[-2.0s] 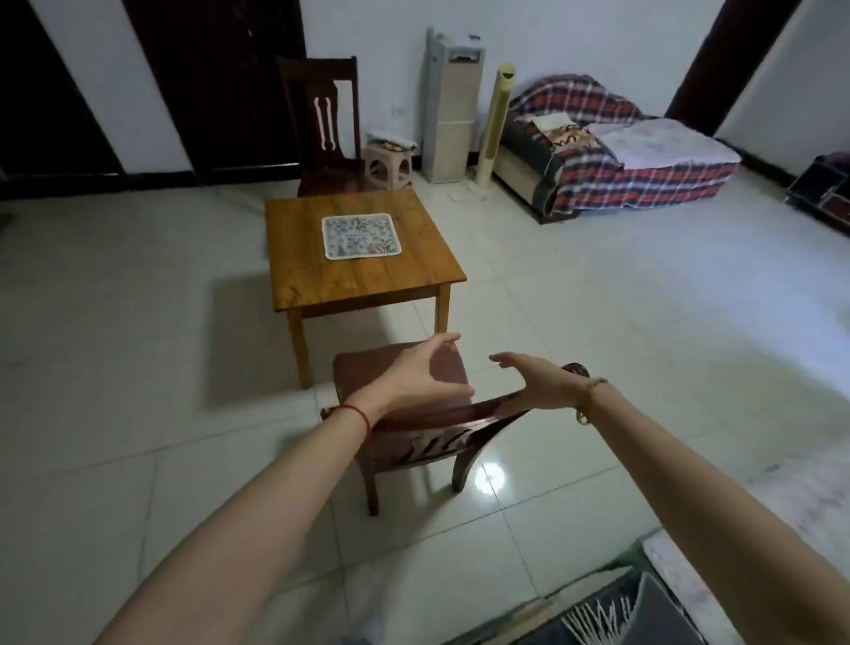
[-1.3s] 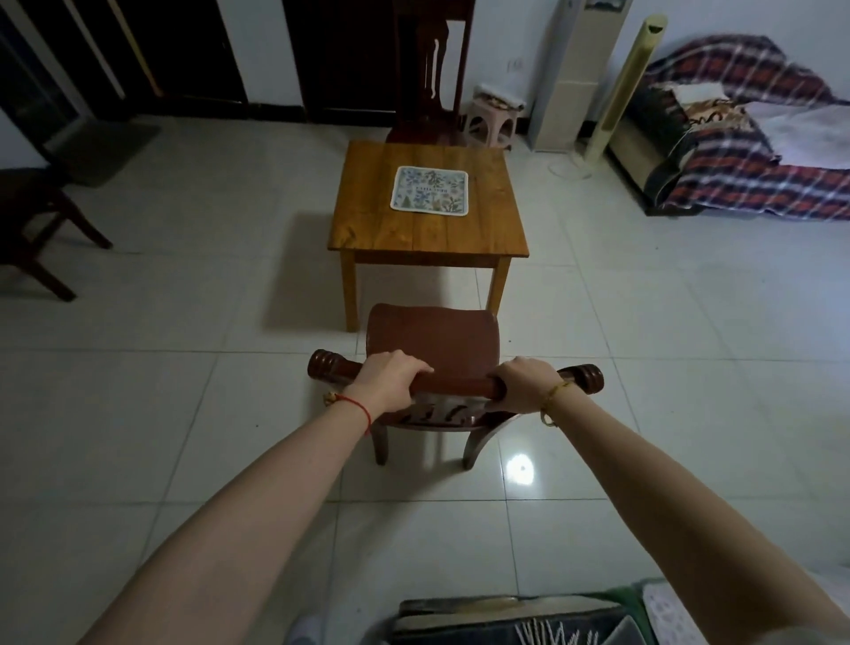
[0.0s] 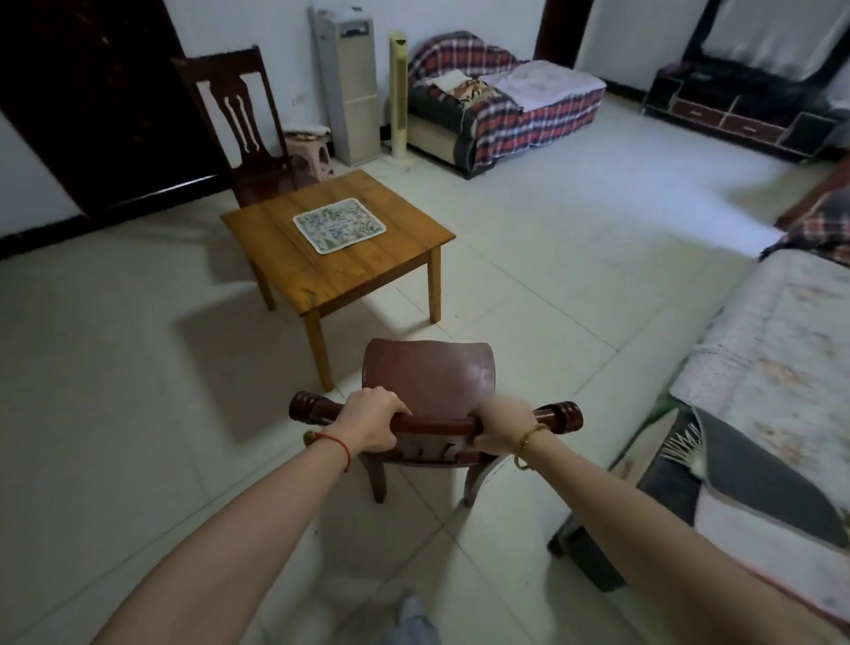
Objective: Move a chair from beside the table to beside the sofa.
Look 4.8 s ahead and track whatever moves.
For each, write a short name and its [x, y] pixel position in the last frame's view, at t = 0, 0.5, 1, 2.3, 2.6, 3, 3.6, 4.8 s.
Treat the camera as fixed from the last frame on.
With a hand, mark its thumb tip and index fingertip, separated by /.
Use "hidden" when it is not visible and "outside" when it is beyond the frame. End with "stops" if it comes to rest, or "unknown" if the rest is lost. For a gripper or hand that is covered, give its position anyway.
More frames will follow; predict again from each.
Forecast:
dark red wooden chair: [429, 403] [300, 473] [68, 554] outside outside outside outside outside
left hand: [390, 433]/[415, 415] [247, 489]/[285, 479] [32, 544]/[74, 541] outside outside outside outside unknown
right hand: [473, 437]/[478, 431] [336, 528]/[345, 526] [88, 621]/[113, 610] outside outside outside outside unknown

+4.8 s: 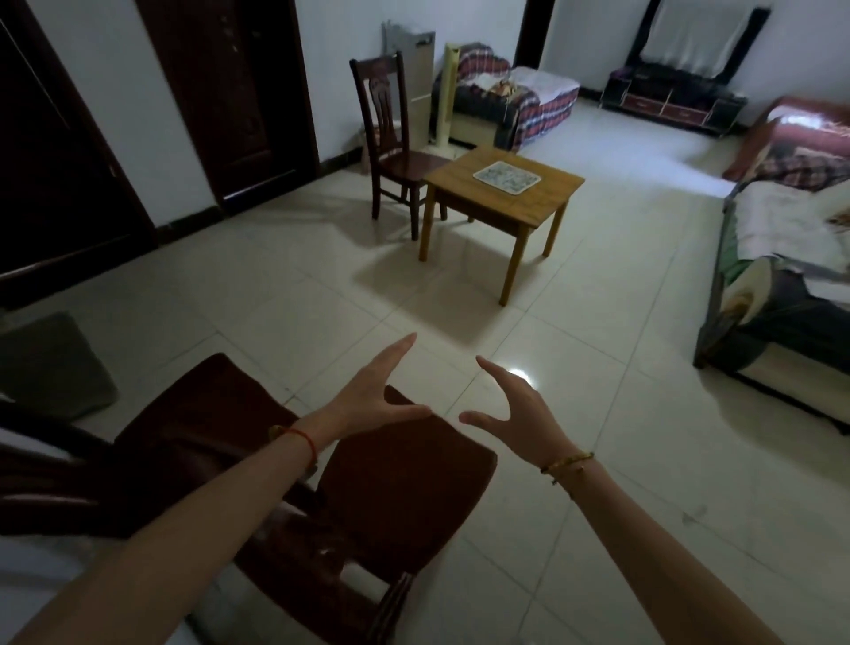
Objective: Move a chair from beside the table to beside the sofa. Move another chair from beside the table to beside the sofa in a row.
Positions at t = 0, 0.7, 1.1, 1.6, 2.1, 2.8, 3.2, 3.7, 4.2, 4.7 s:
left hand: [434, 411]/[415, 335] [630, 244]/[605, 182] [586, 151]/[573, 115] [511, 58]/[491, 49] [408, 19]/[396, 13] [349, 0]/outside [353, 4]/outside [369, 26]/[379, 21] [370, 57]/[384, 59] [379, 68]/[386, 70]
right hand: [460, 416]/[478, 359] [658, 242]/[653, 188] [619, 149]/[613, 120] [548, 56]/[541, 49] [445, 27]/[437, 29] [371, 3]/[372, 7] [367, 6]/[372, 9] [371, 23]/[380, 28] [369, 46]/[381, 55] [366, 66]/[373, 68]

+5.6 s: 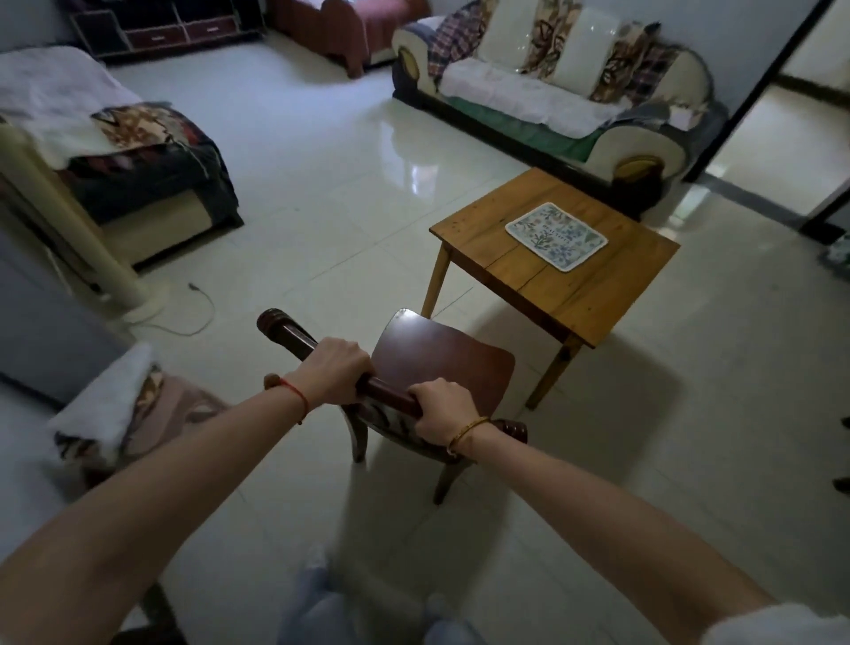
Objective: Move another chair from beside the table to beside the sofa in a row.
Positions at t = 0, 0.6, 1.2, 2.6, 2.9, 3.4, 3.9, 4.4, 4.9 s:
dark red wooden chair: [428, 383] [465, 423] [539, 497] outside outside outside outside outside outside
left hand: [361, 383]/[362, 378] [518, 507]/[510, 503] outside outside outside outside outside outside outside
right hand: [412, 418]/[406, 411] [598, 522]/[574, 512] outside/[835, 624] outside outside outside outside outside outside

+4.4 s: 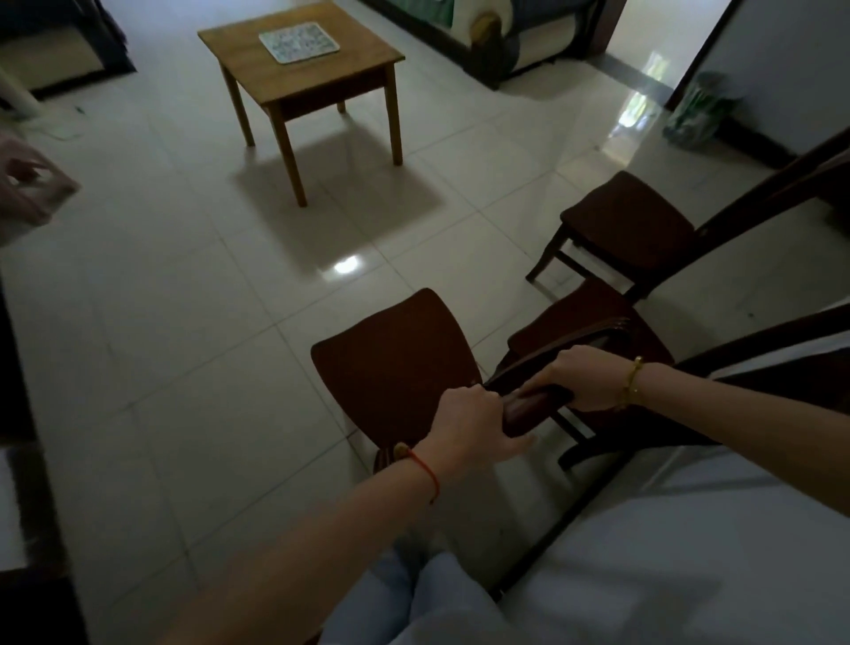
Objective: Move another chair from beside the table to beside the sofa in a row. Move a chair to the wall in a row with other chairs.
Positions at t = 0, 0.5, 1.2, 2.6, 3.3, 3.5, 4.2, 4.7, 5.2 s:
dark red wooden chair: [409, 383] [446, 411] stops
left hand: [533, 432]/[493, 424] [455, 365]/[449, 299] [284, 221]/[305, 143] [406, 12]/outside outside outside [677, 24]/outside [652, 80]/[697, 66] [622, 148]/[652, 149]
right hand: [553, 394]/[511, 387] [526, 388]/[514, 349] [345, 238]/[397, 189] [410, 27]/[459, 0] [527, 1]/outside outside [666, 12]/[703, 16] [633, 80]/[658, 88] [600, 159]/[616, 169]

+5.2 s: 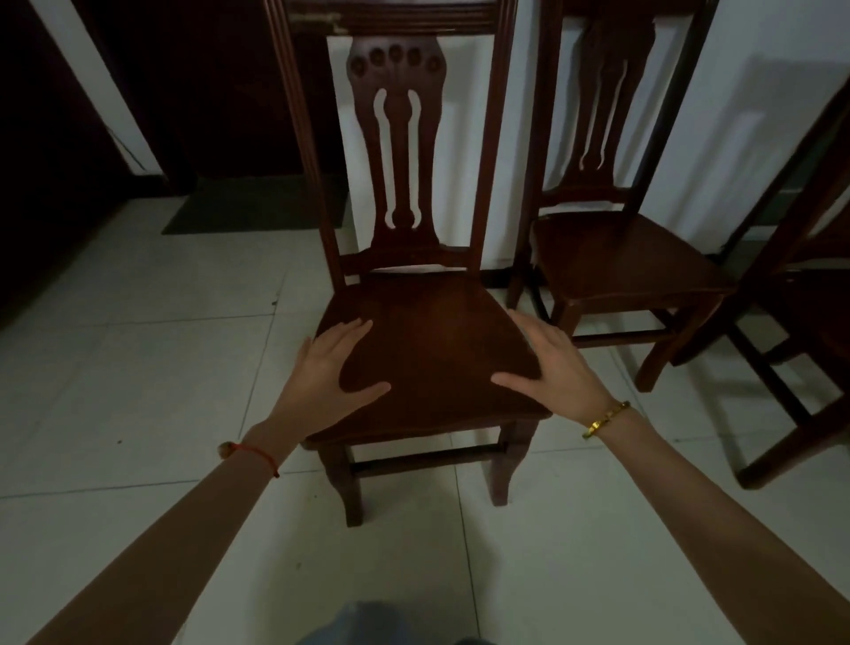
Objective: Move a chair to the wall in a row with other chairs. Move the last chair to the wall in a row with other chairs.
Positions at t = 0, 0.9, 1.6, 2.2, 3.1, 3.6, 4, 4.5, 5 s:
dark red wooden chair: [418, 319] [415, 324] [432, 285] [444, 258] [444, 256] [443, 250] [432, 251] stops
left hand: [389, 383]/[366, 316] [367, 439]/[342, 389] [392, 371]/[369, 332] [410, 327]/[387, 288] [410, 326]/[387, 286] [408, 319]/[383, 280] [424, 309]/[403, 263] [691, 134]/[671, 91] outside
right hand: [491, 375]/[514, 307] [484, 419]/[529, 363] [496, 362]/[531, 324] [505, 319]/[538, 287] [505, 316]/[541, 280] [499, 312]/[537, 274] [512, 308]/[533, 276] outside unknown

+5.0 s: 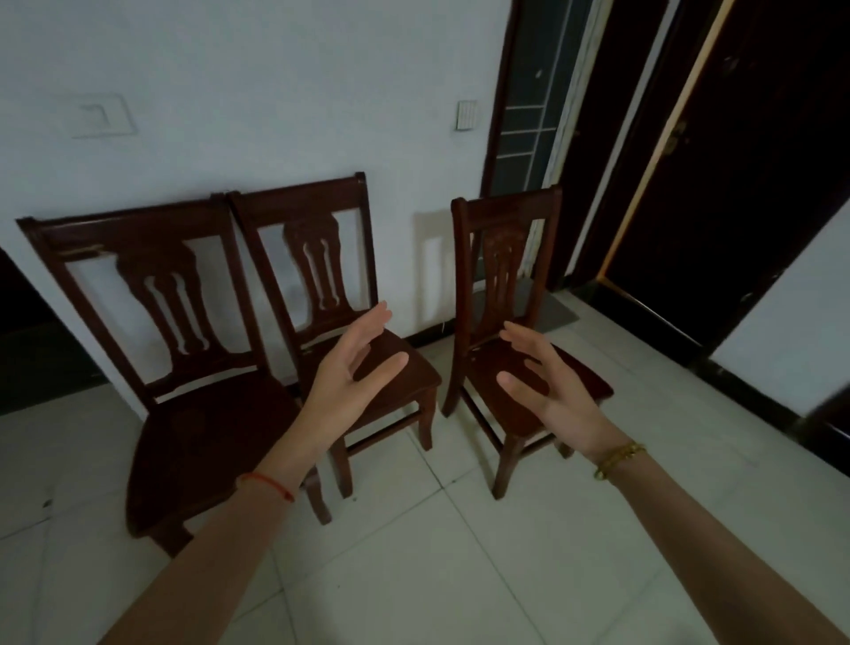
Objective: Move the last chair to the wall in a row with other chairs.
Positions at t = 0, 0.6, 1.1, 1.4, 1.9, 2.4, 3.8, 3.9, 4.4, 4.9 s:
dark red wooden chair: [511, 352] [511, 352] [511, 352] [511, 352] [511, 352] [497, 364] [454, 333] [449, 329] [439, 322] [441, 323]
left hand: [404, 358]/[391, 307] [556, 262]/[528, 230] [599, 255]/[586, 221] [601, 299]/[564, 278] [553, 399]/[528, 378] [558, 424]/[532, 396] [501, 385]/[479, 369] [496, 380]/[474, 364] [484, 369]/[463, 355] [486, 365]/[462, 347]
right hand: [498, 376]/[502, 327] [631, 272]/[617, 243] [659, 253]/[632, 229] [631, 301]/[610, 273] [581, 391]/[565, 363] [594, 408]/[581, 373] [538, 368]/[526, 343] [532, 363]/[520, 339] [519, 353]/[508, 330] [521, 353]/[510, 328]

